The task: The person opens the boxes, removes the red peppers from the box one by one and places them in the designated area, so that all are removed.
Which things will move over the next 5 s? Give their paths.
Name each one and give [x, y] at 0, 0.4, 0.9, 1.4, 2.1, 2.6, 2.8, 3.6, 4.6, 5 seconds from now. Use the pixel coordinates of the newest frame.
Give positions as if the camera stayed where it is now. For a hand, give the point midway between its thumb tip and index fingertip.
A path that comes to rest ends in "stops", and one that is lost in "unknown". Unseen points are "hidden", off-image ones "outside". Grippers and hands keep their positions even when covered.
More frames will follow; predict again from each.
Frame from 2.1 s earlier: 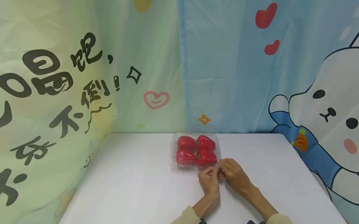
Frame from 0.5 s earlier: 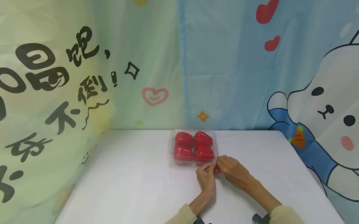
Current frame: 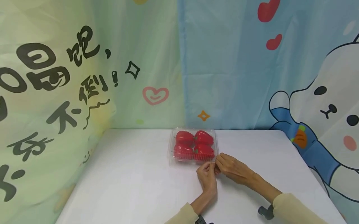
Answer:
clear plastic clamshell box: [194, 146] [193, 146] [193, 145] [193, 145] [192, 144] [192, 143] [192, 143] [192, 143] [191, 154] [191, 163]
red bell pepper: [204, 152] [204, 152] [204, 152] [204, 152] [204, 152] [204, 152] [204, 152] [204, 152] [201, 172] [202, 185]
left hand: [220, 162] [219, 161] [218, 163] [218, 162] [218, 164] [212, 178] [193, 165] [172, 139] [171, 151] [170, 161]
right hand: [222, 161] [222, 161] [222, 161] [220, 141] [222, 118] [221, 115] [221, 114] [222, 114] [221, 112] [220, 117]

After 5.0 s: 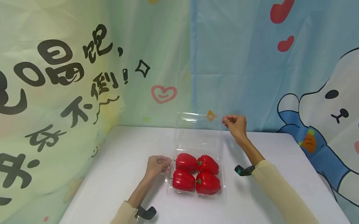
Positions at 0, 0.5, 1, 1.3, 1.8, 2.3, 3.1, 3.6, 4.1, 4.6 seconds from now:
right hand: [227, 118] [224, 126] [222, 131] [222, 132] [222, 134] [227, 133] [224, 142] [219, 164] [214, 176] [214, 179]

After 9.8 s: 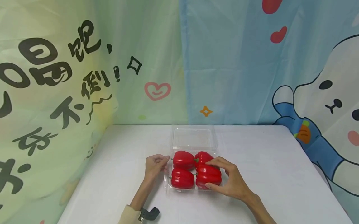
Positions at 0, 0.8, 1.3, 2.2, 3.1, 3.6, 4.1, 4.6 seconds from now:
red bell pepper: [209, 176] [210, 176] [211, 173] [213, 167] [215, 162] [216, 160] [219, 158] [221, 156]
right hand: [209, 172] [210, 171] [211, 169] [214, 164] [217, 158] [218, 157] [219, 155] [222, 153]

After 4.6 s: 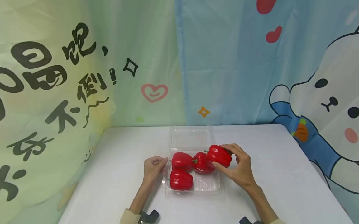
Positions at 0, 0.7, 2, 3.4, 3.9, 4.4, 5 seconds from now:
red bell pepper: [219, 156] [221, 154] [224, 150] [227, 147] [228, 145] [230, 144] [231, 142]
right hand: [220, 154] [224, 151] [227, 146] [231, 143] [233, 142] [235, 140] [237, 138]

